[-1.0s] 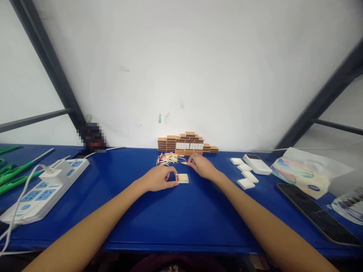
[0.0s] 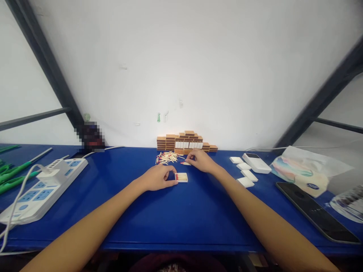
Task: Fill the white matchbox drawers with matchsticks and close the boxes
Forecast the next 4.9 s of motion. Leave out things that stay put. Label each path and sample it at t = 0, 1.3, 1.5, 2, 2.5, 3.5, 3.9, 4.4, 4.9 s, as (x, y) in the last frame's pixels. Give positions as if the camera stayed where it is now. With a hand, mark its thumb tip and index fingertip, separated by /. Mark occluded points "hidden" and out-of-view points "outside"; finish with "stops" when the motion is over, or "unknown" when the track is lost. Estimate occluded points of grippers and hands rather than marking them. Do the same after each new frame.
small bunch of matchsticks: (185, 163) (187, 164) (187, 164) (185, 164) (185, 164) (177, 170) stops
right hand: (186, 160)/(188, 161) (190, 155)/(189, 159) (188, 156)/(189, 158) (186, 164)/(187, 165) (187, 164)/(189, 166) (180, 170)/(182, 171) stops

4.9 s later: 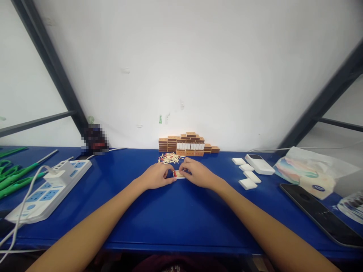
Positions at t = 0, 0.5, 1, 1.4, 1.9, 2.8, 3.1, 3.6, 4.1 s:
few red-tipped matchsticks: hidden hidden hidden hidden (186, 166) (189, 164) (189, 164) (189, 165) (180, 171)
right hand: (182, 172)/(181, 174) (182, 171)/(181, 173) (182, 172)/(183, 174) (181, 173)/(185, 175) (190, 164)/(190, 164) (190, 164)/(192, 163) (191, 164)/(192, 165) (191, 164)/(192, 166) (182, 169)/(183, 171)

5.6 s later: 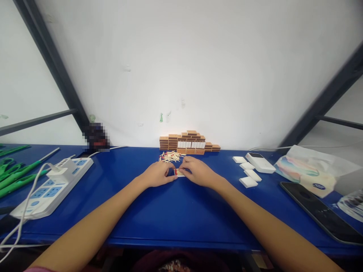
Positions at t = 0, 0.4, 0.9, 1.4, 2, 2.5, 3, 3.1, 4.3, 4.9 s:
white matchbox drawer: (179, 173) (179, 173) (176, 168) (176, 168) (180, 169) (182, 172) (180, 172) (180, 172) (184, 164) (184, 159)
brown matchbox sleeve: (216, 146) (216, 146) (216, 146) (216, 146) (216, 146) (218, 146) (224, 136) (206, 139) (172, 162) (174, 159)
left hand: (177, 177)/(175, 173) (177, 177)/(175, 172) (175, 172)/(172, 169) (174, 173)/(170, 171) (177, 174)/(174, 170) (178, 177)/(176, 172) (175, 168)/(171, 161) (174, 164)/(170, 155) (170, 169)/(171, 159) (173, 159)/(171, 157)
right hand: (181, 170)/(181, 173) (181, 171)/(180, 173) (181, 171)/(178, 173) (181, 173)/(174, 171) (194, 156)/(192, 155) (219, 146)/(220, 149) (226, 138)/(226, 141) (210, 142)/(211, 145) (184, 170)/(180, 161) (183, 164)/(181, 157)

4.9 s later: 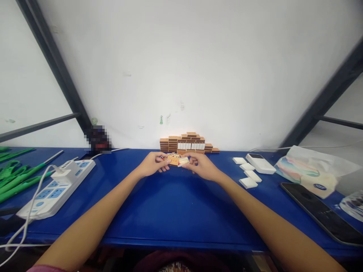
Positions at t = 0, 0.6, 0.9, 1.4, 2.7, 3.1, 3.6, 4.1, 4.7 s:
brown matchbox sleeve: (174, 160) (175, 160) (175, 159) (176, 157) (160, 135) (164, 137) stops
white matchbox drawer: (248, 183) (248, 183) (248, 183) (248, 183) (248, 183) (248, 180) (248, 178) (206, 170) (179, 173)
left hand: (173, 161)/(171, 159) (173, 159)/(171, 159) (173, 158)/(173, 157) (173, 155)/(174, 162) (159, 139)/(157, 135) (160, 141)/(157, 140) (165, 164)/(163, 167) (172, 172)/(170, 168) (179, 180)/(177, 170)
right hand: (182, 165)/(181, 158) (182, 163)/(183, 157) (181, 161)/(181, 156) (177, 162)/(178, 147) (188, 157)/(185, 157) (208, 154)/(208, 156) (248, 178)/(244, 176) (211, 170)/(210, 170) (184, 159)/(186, 158)

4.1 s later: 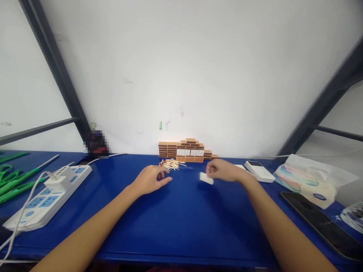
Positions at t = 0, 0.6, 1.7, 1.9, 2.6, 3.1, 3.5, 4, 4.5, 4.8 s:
white matchbox drawer: (206, 178) (179, 182) (177, 181) (178, 182) (176, 183) stops
red-tipped matchstick: hidden (183, 164) (179, 179) (178, 181) (177, 183) (176, 184) hidden hidden hidden hidden
small bunch of matchsticks: hidden hidden hidden hidden hidden hidden hidden hidden (176, 165) (182, 171)
left hand: (171, 179)/(169, 175) (177, 188)/(176, 177) (179, 190)/(174, 180) (178, 187)/(175, 181) (175, 188)/(175, 183) stops
right hand: (210, 178)/(210, 178) (183, 165)/(185, 164) (184, 178)/(185, 179) (183, 179)/(184, 181) (183, 183)/(184, 183) (179, 182)/(181, 186) (178, 166)/(180, 167) (179, 165)/(182, 168) (175, 165)/(178, 167) (183, 171)/(188, 175)

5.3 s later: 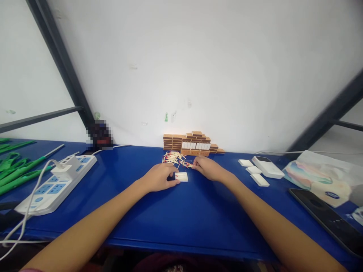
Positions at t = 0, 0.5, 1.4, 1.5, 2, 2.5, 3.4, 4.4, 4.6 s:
small bunch of matchsticks: (189, 165) (186, 166) (181, 173) (181, 173) (181, 173) (181, 174) (186, 174) (184, 172) (182, 174)
right hand: (192, 166)/(195, 168) (191, 167)/(192, 169) (184, 175)/(185, 176) (184, 174)/(184, 176) (183, 175)/(185, 176) (183, 177)/(186, 177) (189, 174)/(189, 175) (186, 171)/(188, 173) (185, 173)/(186, 175)

